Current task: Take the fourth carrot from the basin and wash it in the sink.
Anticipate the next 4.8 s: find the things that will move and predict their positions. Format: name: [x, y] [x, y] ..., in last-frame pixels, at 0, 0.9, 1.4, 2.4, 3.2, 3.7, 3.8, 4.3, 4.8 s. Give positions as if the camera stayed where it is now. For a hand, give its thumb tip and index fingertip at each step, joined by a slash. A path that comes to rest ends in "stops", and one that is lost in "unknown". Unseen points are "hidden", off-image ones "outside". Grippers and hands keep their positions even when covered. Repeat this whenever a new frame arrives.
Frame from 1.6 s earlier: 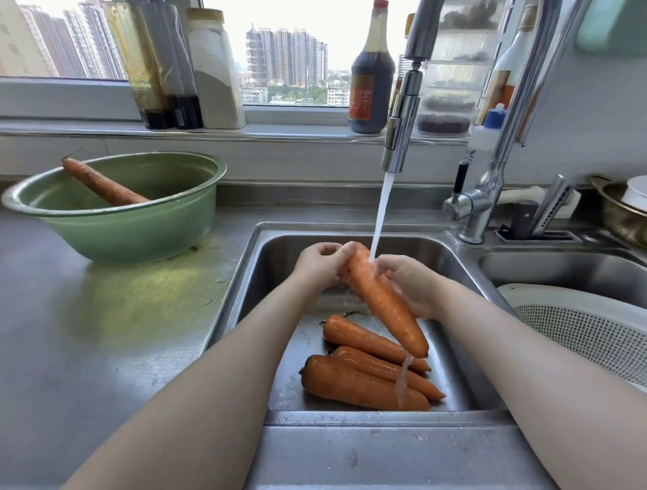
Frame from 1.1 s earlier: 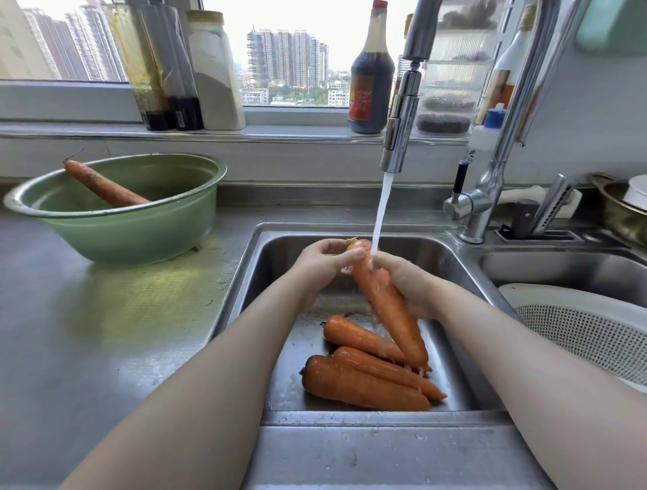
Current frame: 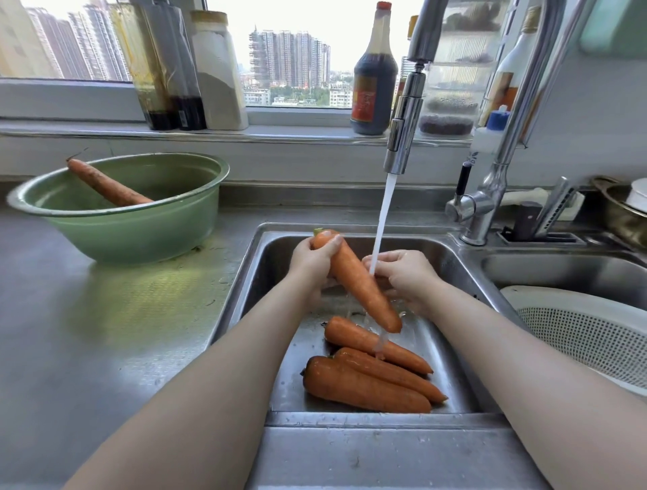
large orange carrot: [357, 280] [357, 281] [375, 285] [377, 285] [372, 306] [374, 318] [375, 318] [377, 320] [384, 303]
left hand: [341, 238]/[329, 240] [352, 235]/[348, 261] [364, 258]/[365, 245] [363, 235]/[350, 223] [374, 262]/[371, 247] [381, 271]/[380, 258] [382, 266]/[380, 259] [369, 267]/[368, 253] [354, 249]/[354, 240]
right hand: [367, 269]/[362, 267] [363, 280]/[359, 282] [379, 259]/[359, 271] [371, 234]/[342, 263] [370, 266]/[356, 279] [365, 284]/[359, 286] [364, 284]/[359, 287] [345, 300]/[342, 283] [361, 285]/[356, 283]

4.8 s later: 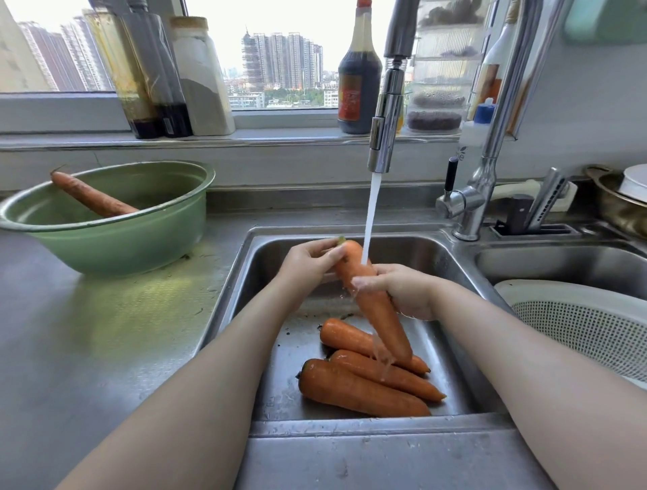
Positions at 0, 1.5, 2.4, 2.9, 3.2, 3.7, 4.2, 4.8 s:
large orange carrot: [376, 303] [390, 314] [391, 316] [389, 318] [390, 319] [378, 318] [385, 313] [382, 308]
left hand: [344, 250]/[344, 241] [357, 276]/[355, 248] [357, 266]/[356, 251] [354, 268]/[355, 252] [355, 275]/[355, 255] [349, 278]/[355, 257] [355, 257]/[344, 259] [355, 254]/[344, 253]
right hand: [353, 286]/[348, 284] [354, 273]/[350, 278] [361, 268]/[350, 291] [357, 265]/[348, 287] [357, 272]/[350, 288] [361, 296]/[349, 291] [360, 279]/[349, 294] [358, 287]/[345, 286]

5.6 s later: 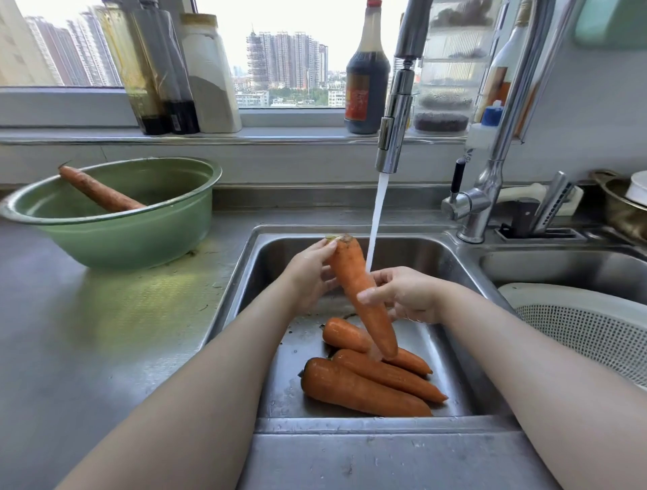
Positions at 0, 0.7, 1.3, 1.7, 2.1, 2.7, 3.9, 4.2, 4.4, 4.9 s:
large orange carrot: [363, 295] [386, 313] [385, 318] [385, 316] [385, 318] [384, 323] stops
left hand: [335, 246]/[342, 240] [358, 259]/[362, 256] [360, 274]/[368, 264] [357, 272]/[364, 259] [356, 278]/[371, 267] [357, 273]/[370, 266] [363, 270]/[372, 263] [363, 273]/[369, 265] [362, 275]/[371, 267] [357, 280]/[370, 269]

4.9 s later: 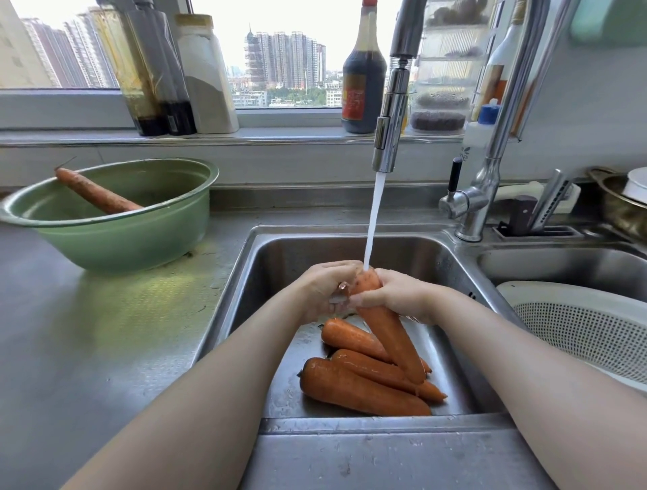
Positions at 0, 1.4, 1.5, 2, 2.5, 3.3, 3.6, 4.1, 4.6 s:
left hand: [355, 279]/[368, 269] [362, 273]/[369, 272] [360, 271]/[368, 268] [357, 275]/[367, 267] [355, 271]/[365, 267] [357, 270]/[367, 262] [361, 263]/[364, 262] [359, 271]/[367, 266] [358, 271]/[367, 261]
right hand: [346, 303]/[347, 291] [348, 302]/[346, 291] [346, 302]/[346, 288] [347, 313]/[345, 293] [349, 305]/[345, 290] [350, 304]/[346, 289] [347, 307]/[349, 286] [349, 310]/[344, 274] [350, 303]/[352, 281]

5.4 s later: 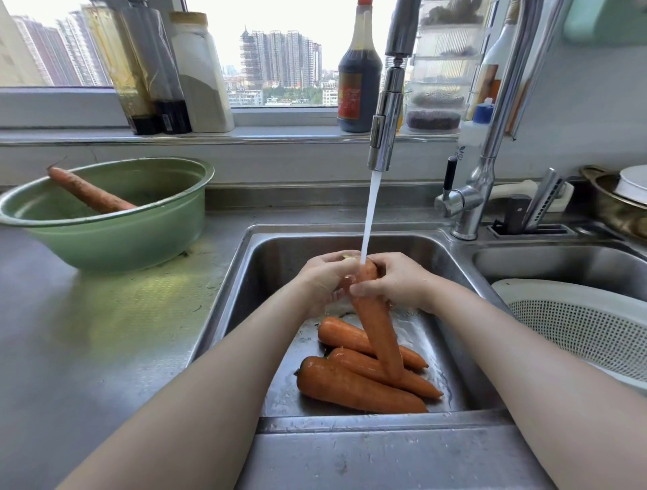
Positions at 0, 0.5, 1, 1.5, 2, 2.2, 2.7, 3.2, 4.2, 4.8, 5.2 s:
large orange carrot: [375, 317] [382, 318] [383, 316] [388, 323] [384, 318] [367, 324] [342, 321] [320, 307] [323, 309] stops
left hand: [360, 273]/[366, 257] [356, 275]/[363, 259] [356, 273]/[358, 256] [357, 267]/[360, 270] [360, 259]/[356, 253] [371, 296]/[374, 272] [370, 297]/[359, 298] [359, 288]/[358, 282] [358, 302]/[357, 287] [357, 298]/[355, 287] [361, 289]/[358, 280]
right hand: [350, 289]/[351, 276] [353, 284]/[347, 271] [360, 275]/[350, 260] [363, 281]/[352, 266] [364, 274]/[353, 263] [362, 269]/[348, 273] [364, 282]/[351, 279] [359, 279]/[351, 280] [365, 282]/[356, 284] [357, 282]/[353, 281] [357, 278]/[355, 278]

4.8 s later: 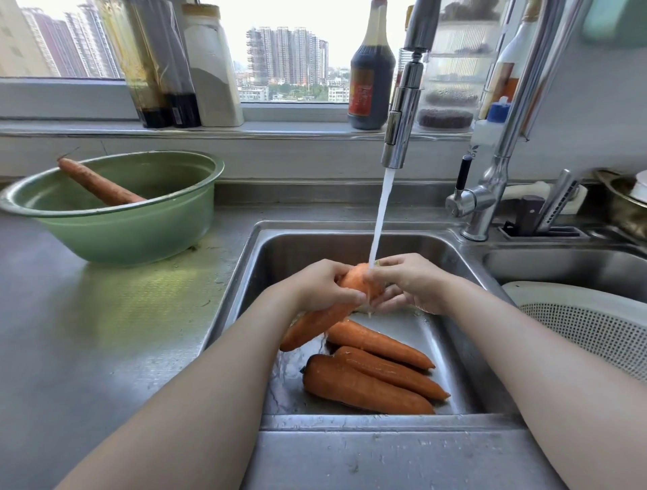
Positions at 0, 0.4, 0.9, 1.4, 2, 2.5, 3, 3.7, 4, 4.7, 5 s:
large orange carrot: [331, 309] [333, 309] [333, 307] [336, 306] [333, 311] [342, 317] [340, 311] [341, 317] [337, 315] stops
left hand: [366, 297]/[364, 285] [369, 287]/[366, 279] [368, 288]/[366, 277] [370, 288]/[367, 275] [368, 286]/[362, 287] [367, 277]/[359, 273] [360, 275]/[361, 279] [363, 281]/[356, 262] [365, 281]/[358, 260] [361, 286]/[361, 262] [359, 281]/[362, 262]
right hand: [366, 280]/[362, 280] [366, 276]/[363, 276] [373, 274]/[366, 276] [377, 271]/[369, 277] [364, 279]/[361, 277] [381, 262]/[369, 268] [366, 258]/[356, 270] [361, 271]/[350, 276] [361, 271]/[351, 278] [364, 275]/[357, 285] [374, 285]/[358, 285]

